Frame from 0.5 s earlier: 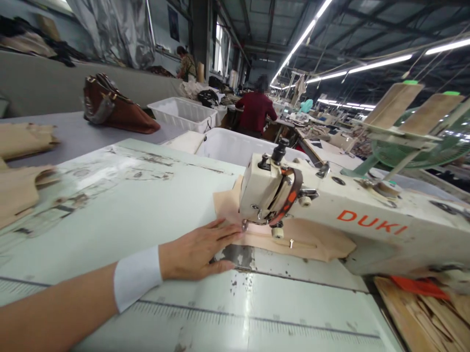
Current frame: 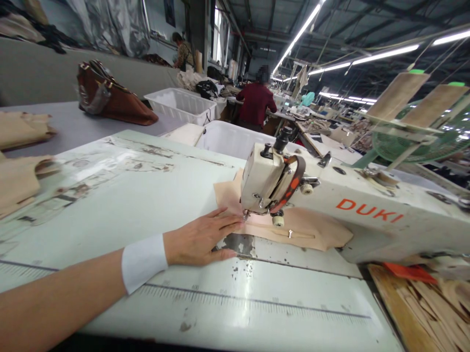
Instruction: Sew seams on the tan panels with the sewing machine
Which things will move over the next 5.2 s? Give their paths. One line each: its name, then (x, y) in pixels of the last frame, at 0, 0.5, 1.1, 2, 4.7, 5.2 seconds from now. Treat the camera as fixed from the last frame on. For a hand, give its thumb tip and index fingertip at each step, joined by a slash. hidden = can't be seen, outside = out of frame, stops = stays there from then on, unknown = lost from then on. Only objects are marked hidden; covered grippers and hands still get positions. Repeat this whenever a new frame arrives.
tan fabric panel with zipper: (285, 226) (289, 223) (292, 225) (290, 221) (292, 321) (308, 324)

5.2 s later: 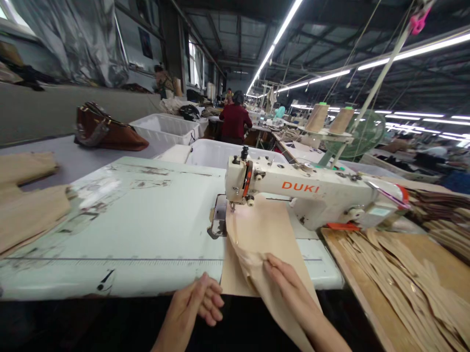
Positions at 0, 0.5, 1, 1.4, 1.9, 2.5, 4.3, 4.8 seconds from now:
tan fabric panel with zipper: (270, 256) (262, 252) (265, 247) (266, 243) (270, 241) (267, 247) (273, 267) (275, 268)
left hand: (212, 276)/(224, 296) (212, 270)/(209, 271) (230, 257)/(228, 269) (236, 252)/(231, 258) (238, 254)/(231, 272) (241, 259)/(237, 263) (250, 278)/(246, 275) (243, 264)/(239, 267)
right hand: (265, 269)/(256, 259) (251, 270)/(245, 279) (254, 262)/(248, 272) (265, 251)/(256, 258) (270, 248)/(259, 255) (253, 268)/(252, 282) (303, 295)/(294, 282) unknown

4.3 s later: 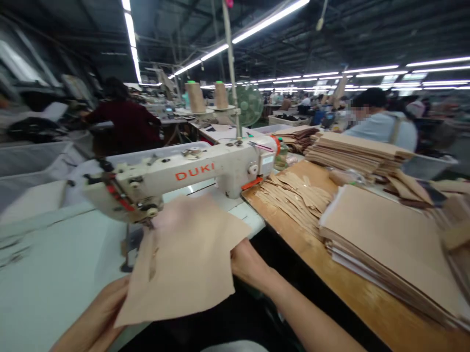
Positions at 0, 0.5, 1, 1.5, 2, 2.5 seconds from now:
tan fabric panel with zipper: (187, 256) (189, 256) (178, 260) (178, 259) (179, 253) (182, 254)
left hand: (159, 284)/(161, 282) (157, 275)/(158, 279) (159, 282)/(162, 290) (159, 282)/(163, 290) (158, 288)/(169, 285) (156, 288)/(162, 293)

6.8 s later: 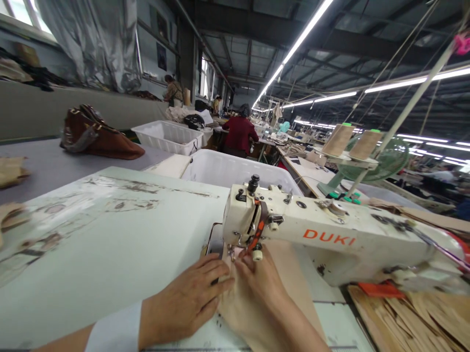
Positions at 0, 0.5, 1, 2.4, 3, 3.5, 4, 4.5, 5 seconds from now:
tan fabric panel with zipper: (268, 293) (266, 307) (268, 312) (264, 277) (262, 274) (261, 275) (263, 278) (249, 306) (260, 320)
left hand: (217, 299)/(241, 288) (223, 312)/(238, 293) (225, 317)/(236, 307) (220, 301)/(235, 266) (223, 297)/(236, 260) (226, 295)/(240, 261) (227, 292)/(239, 263) (220, 275)/(232, 261) (222, 301)/(234, 271)

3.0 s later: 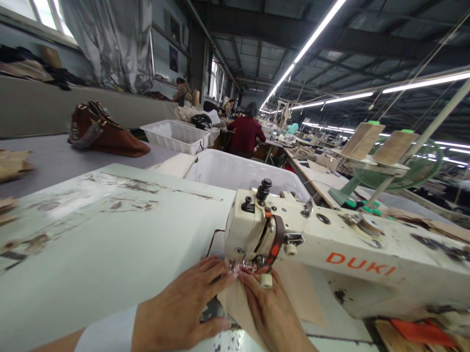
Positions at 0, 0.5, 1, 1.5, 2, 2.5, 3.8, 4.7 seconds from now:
tan fabric panel with zipper: (270, 298) (269, 299) (270, 302) (253, 344) outside (271, 324) (264, 318) outside
left hand: (222, 324)/(239, 278) (225, 322)/(244, 280) (226, 319)/(243, 282) (219, 298)/(234, 279) (221, 332)/(237, 292) (217, 334)/(235, 283) (223, 325)/(239, 275) outside/(218, 329)
right hand: (249, 290)/(235, 273) (253, 291)/(237, 274) (260, 278)/(251, 270) unknown

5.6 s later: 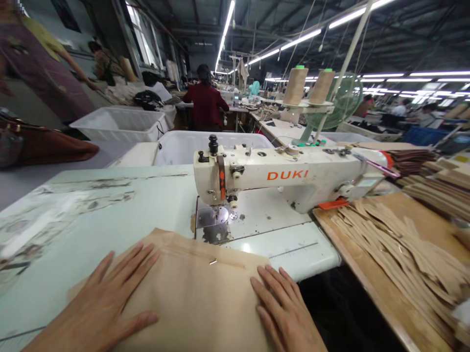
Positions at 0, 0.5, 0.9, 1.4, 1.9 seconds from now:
tan fabric panel with zipper: (198, 303) (168, 245) (157, 263) (152, 292) (159, 323)
left hand: (154, 307)/(160, 257) (171, 226)/(187, 217) (187, 257)/(197, 235) (194, 283)/(201, 249) (201, 287)/(186, 289)
right hand: (264, 305)/(253, 280) (269, 294)/(260, 282) (252, 286)/(251, 269) (226, 285)/(229, 285) (233, 268)/(237, 269)

